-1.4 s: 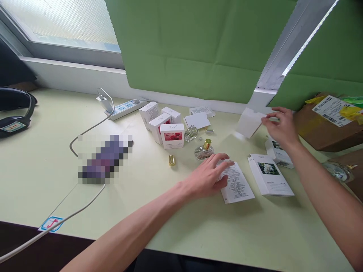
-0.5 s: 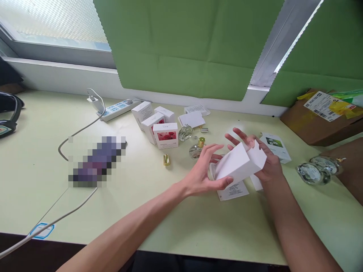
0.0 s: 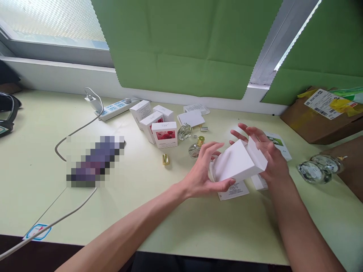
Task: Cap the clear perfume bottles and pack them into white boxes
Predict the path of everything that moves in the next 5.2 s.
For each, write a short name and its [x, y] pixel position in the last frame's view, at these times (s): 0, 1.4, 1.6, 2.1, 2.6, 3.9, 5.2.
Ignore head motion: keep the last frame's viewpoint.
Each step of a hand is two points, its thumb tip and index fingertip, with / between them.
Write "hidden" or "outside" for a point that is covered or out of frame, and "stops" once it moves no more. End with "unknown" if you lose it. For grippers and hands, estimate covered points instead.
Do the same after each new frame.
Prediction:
plain white cardboard box liner: [238, 161] [233, 153] [233, 153] [226, 150] [223, 149] [239, 140] [239, 140]
left hand: [236, 188]/[226, 145] [232, 176]/[221, 141] [232, 176]/[224, 144] [226, 169]/[218, 141] [226, 167]/[217, 140] [223, 161]/[224, 142] [220, 160]/[225, 144]
right hand: [268, 141]/[249, 130] [266, 140]/[243, 127] [256, 151]/[240, 129] [246, 137]/[240, 133] [243, 139]/[235, 133] [252, 135]/[252, 124] [251, 137]/[245, 129]

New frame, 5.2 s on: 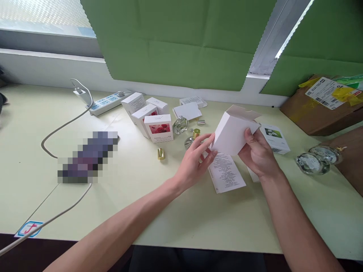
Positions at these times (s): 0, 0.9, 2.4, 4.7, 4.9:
plain white cardboard box liner: [235, 132] [244, 124] [247, 124] hidden [252, 127]
white perfume box with printed text: [226, 173] [229, 179] [228, 170] [226, 167] [225, 163]
left hand: [215, 154]/[220, 136] [219, 167]/[216, 162] [219, 161]/[221, 154] [219, 161]/[223, 151] [217, 158]/[220, 149]
right hand: [247, 128]/[241, 120] [258, 124]/[258, 117] [265, 127]/[266, 111] unknown

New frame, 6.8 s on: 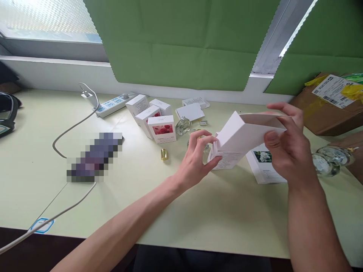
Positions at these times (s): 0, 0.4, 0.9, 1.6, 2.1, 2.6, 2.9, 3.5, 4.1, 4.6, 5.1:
plain white cardboard box liner: [245, 135] [237, 139] [232, 140] [230, 142] [229, 144] [229, 143] [228, 140] [233, 141] stops
white perfume box with printed text: [226, 159] [224, 158] [226, 152] stops
left hand: [219, 156]/[218, 142] [219, 157]/[217, 132] [216, 155]/[221, 137] [213, 153]/[219, 145] [215, 154]/[218, 149] [214, 154]/[218, 150] [216, 154]/[219, 139] [171, 123]/[183, 106] [203, 133]/[196, 113] [196, 127]/[196, 114] [189, 125]/[192, 141]
right hand: [266, 131]/[257, 116] [251, 135]/[242, 123] [249, 133]/[241, 119] [251, 132]/[234, 122] [291, 119]/[244, 117] [269, 125]/[244, 115] [239, 142]/[237, 118] [242, 143]/[239, 119] [240, 140]/[235, 121] [240, 139]/[235, 122] [267, 121]/[269, 119]

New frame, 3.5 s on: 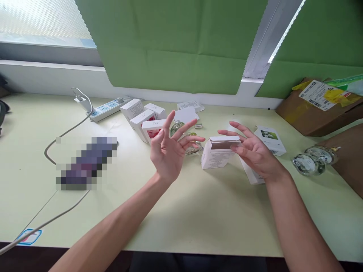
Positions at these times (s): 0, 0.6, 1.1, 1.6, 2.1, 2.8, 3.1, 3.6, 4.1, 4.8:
left hand: [164, 128]/[176, 111] [196, 137]/[189, 118] [189, 132]/[189, 119] [182, 130]/[185, 145] [188, 147]/[201, 138] [210, 158]/[217, 153] [210, 158]/[218, 154] [207, 156]/[215, 153] [208, 156]/[213, 151] [209, 156]/[211, 145]
right hand: [233, 146]/[231, 123] [231, 143]/[227, 125] [231, 142]/[227, 126] [257, 124]/[258, 122] [254, 130]/[264, 113] [231, 146]/[225, 128] [230, 147]/[223, 129] [229, 147]/[222, 130] [230, 145]/[230, 142] [231, 145]/[234, 145]

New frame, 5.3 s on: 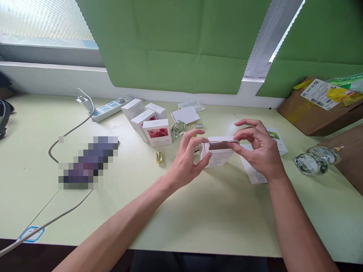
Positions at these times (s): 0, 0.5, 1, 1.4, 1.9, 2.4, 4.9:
left hand: [209, 155]/[211, 143] [208, 154]/[211, 139] [210, 155]/[211, 140] [212, 157]/[214, 140] [211, 157]/[212, 139] [209, 156]/[208, 130] [207, 158]/[211, 142]
right hand: [230, 145]/[234, 141] [231, 144]/[236, 139] [234, 140]/[232, 140] [238, 137]/[235, 139] [217, 139]/[213, 146] [223, 125]/[217, 133] unknown

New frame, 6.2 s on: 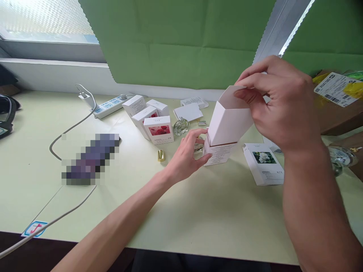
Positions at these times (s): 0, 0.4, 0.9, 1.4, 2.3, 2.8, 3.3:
plain white cardboard box liner: [230, 122] [227, 125] [226, 129] [224, 133] [221, 139] [221, 141] hidden
right hand: [248, 87]/[227, 101] [242, 91]/[224, 105] [237, 105]/[224, 114] [229, 113]/[221, 122] [219, 136]/[215, 142] [215, 140]/[217, 149] unknown

